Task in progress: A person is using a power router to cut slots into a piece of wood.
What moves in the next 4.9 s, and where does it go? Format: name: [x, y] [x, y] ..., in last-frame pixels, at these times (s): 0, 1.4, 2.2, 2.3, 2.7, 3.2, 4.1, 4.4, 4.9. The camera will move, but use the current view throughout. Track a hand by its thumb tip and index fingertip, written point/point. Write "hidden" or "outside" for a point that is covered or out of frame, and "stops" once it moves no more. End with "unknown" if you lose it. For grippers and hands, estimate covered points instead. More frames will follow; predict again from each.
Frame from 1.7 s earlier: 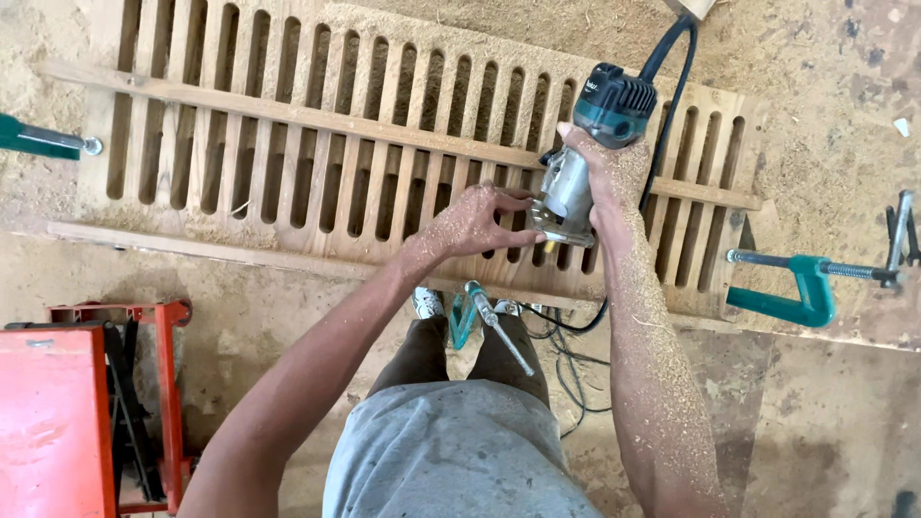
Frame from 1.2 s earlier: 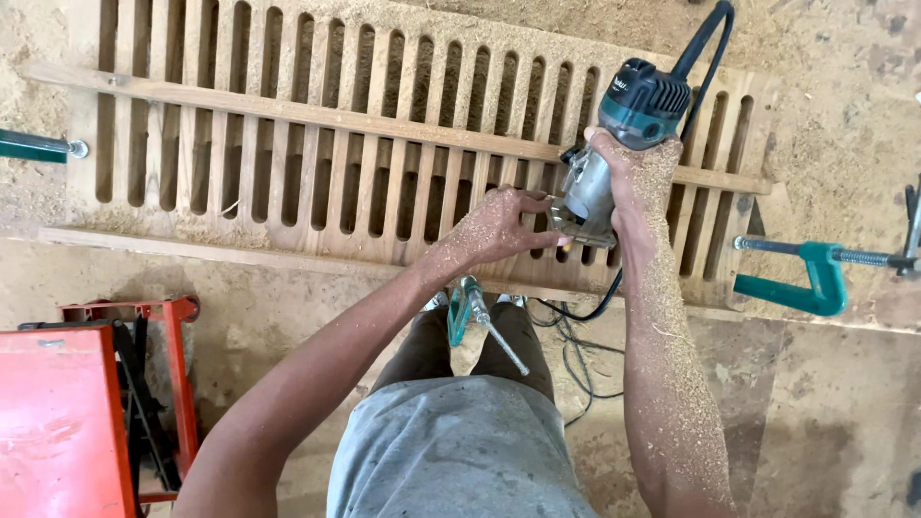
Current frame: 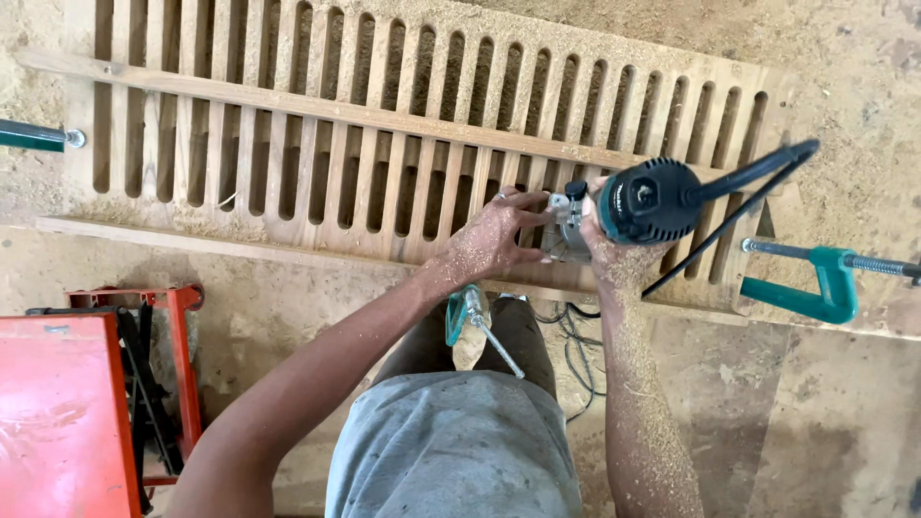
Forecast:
teal and black corded trim router: [626, 209] [618, 198] [623, 195] [623, 190] [615, 189] [622, 197] [612, 221] [614, 205] [614, 214]
left hand: [541, 259]/[553, 219] [549, 223]/[552, 177] [540, 229]/[555, 187] [547, 233]/[555, 205] [667, 445]/[670, 410] [557, 252]/[554, 210] [589, 336]/[603, 296] [529, 312]/[516, 282] [542, 327]/[531, 251]
right hand: [569, 195]/[602, 163] [572, 183]/[608, 160] [569, 192]/[607, 165] [573, 190]/[605, 164] [665, 174]/[618, 161] [590, 208]/[598, 174] [556, 220]/[591, 186] [560, 213]/[586, 178] [565, 214]/[584, 194]

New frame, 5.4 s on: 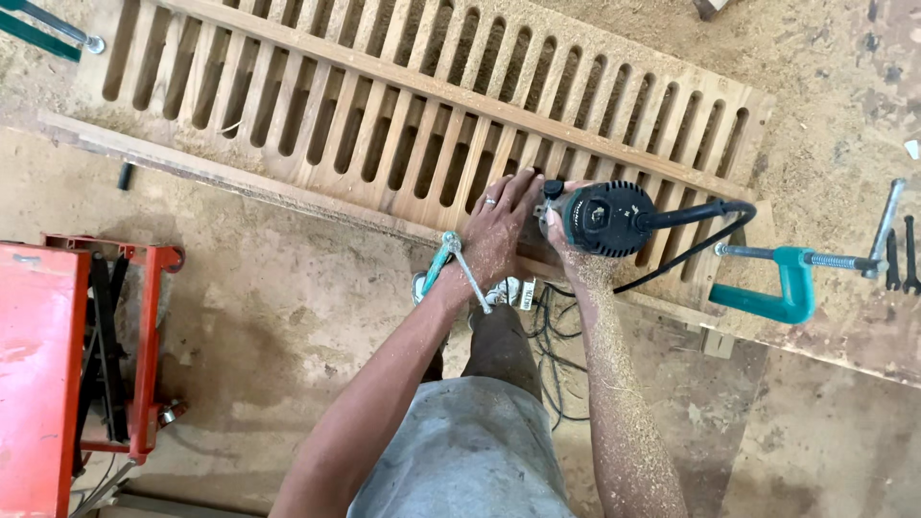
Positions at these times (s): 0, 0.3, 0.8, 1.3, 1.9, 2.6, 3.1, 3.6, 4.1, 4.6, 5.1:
teal and black corded trim router: [594, 217] [593, 233] [591, 240] [587, 243] [601, 203] [587, 215] [581, 220] [595, 198] [605, 180] [604, 194] [588, 235]
left hand: [528, 282]/[539, 180] [522, 274]/[533, 194] [529, 279]/[537, 198] [527, 273]/[532, 185] [528, 283]/[526, 189] [487, 139]/[554, 130] [540, 176]/[576, 169] [515, 225]/[532, 173] [531, 206]/[547, 175] [515, 207]/[540, 189] [435, 187]/[444, 164]
right hand: [545, 212]/[569, 192] [542, 217]/[570, 197] [535, 211]/[569, 192] [526, 220]/[562, 205] [577, 194]/[582, 177] [531, 216]/[558, 193] [535, 202]/[569, 188] [548, 176]/[575, 165] [551, 155]/[591, 129] [553, 185]/[592, 153] [541, 228]/[582, 202]

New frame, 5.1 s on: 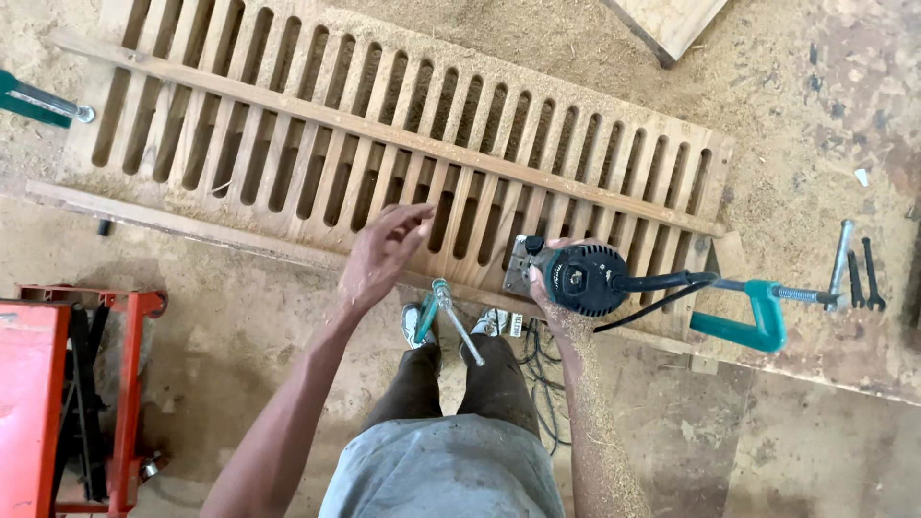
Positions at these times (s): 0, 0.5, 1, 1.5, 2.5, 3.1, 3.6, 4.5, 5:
teal and black corded trim router: [573, 276] [566, 281] [578, 221] [586, 213] [579, 243] [594, 184] [593, 177] [612, 180] [613, 220]
left hand: [425, 233]/[432, 212] [445, 370]/[443, 356] [507, 300]/[505, 238] [521, 249]/[523, 212] [490, 273]/[500, 247] [533, 254]/[526, 215] [534, 247]/[527, 215] [561, 250]/[551, 222] [550, 275]/[546, 238]
right hand: [528, 271]/[565, 246] [528, 275]/[567, 249] [530, 228]/[567, 203] [532, 199]/[563, 178] [599, 241]/[587, 217] [549, 168]/[600, 150] [542, 158]/[581, 151] [555, 168]/[594, 162] [565, 198]/[612, 181]

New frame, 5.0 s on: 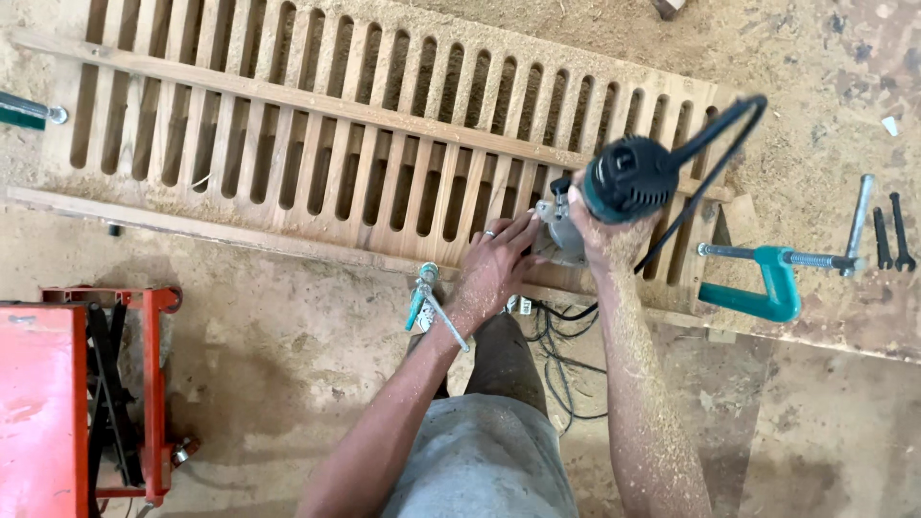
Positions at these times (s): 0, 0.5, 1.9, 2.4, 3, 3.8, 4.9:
teal and black corded trim router: [610, 194] [605, 227] [607, 195] [611, 194] [604, 233] [602, 215] [594, 254]
left hand: [545, 256]/[541, 217] [533, 261]/[540, 228] [530, 226]/[542, 202] [540, 234]/[546, 203] [528, 310]/[532, 241] [513, 307]/[520, 296] [521, 302]/[537, 223]
right hand: [559, 174]/[610, 152] [549, 209]/[592, 180] [555, 178]/[585, 154] [566, 202]/[589, 162] [547, 232]/[585, 206] [565, 209]/[609, 183] [552, 250]/[599, 227]

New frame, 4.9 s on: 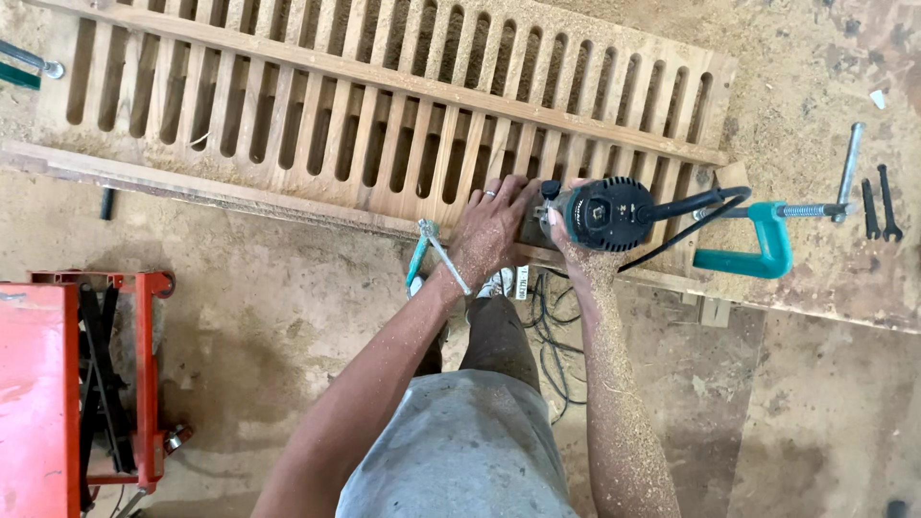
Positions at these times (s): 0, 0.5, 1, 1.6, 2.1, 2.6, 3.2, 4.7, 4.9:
teal and black corded trim router: [594, 214] [597, 222] [594, 224] [604, 187] [610, 151] [616, 151] [604, 199] [601, 158] [599, 163]
left hand: [522, 266]/[538, 184] [523, 270]/[536, 185] [520, 261]/[527, 186] [524, 265]/[530, 169] [521, 264]/[531, 171] [523, 268]/[537, 175] [522, 272]/[534, 205] [530, 196]/[539, 162] [536, 198]/[541, 160]
right hand: [553, 210]/[599, 186] [543, 218]/[587, 192] [526, 217]/[571, 191] [538, 182]/[583, 153] [545, 148]/[591, 120] [547, 154]/[595, 116] [559, 189]/[601, 157] [600, 163]/[591, 132] [616, 164]/[600, 135]

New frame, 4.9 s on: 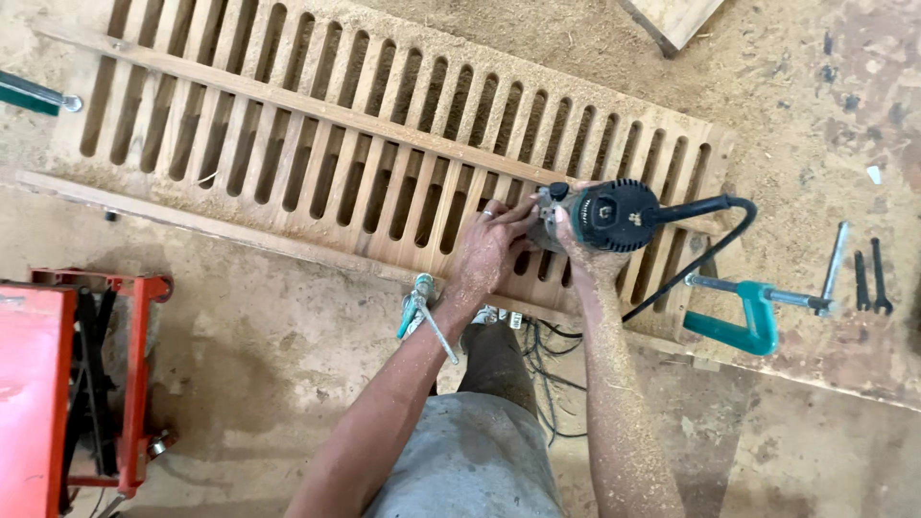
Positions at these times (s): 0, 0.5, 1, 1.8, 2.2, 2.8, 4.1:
teal and black corded trim router: [599, 217] [596, 245] [599, 232] [612, 192] [612, 181] [636, 185] [634, 243]
left hand: [534, 246]/[542, 211] [527, 270]/[537, 241] [531, 274]/[543, 227] [551, 264]/[545, 219] [558, 257]/[547, 220] [588, 254]/[569, 229] [564, 281]/[568, 235]
right hand: [615, 219]/[601, 189] [624, 232]/[602, 207] [634, 220]/[621, 197] [560, 174]/[603, 150] [571, 152]/[591, 158] [587, 151]/[605, 167] [582, 207]/[609, 188]

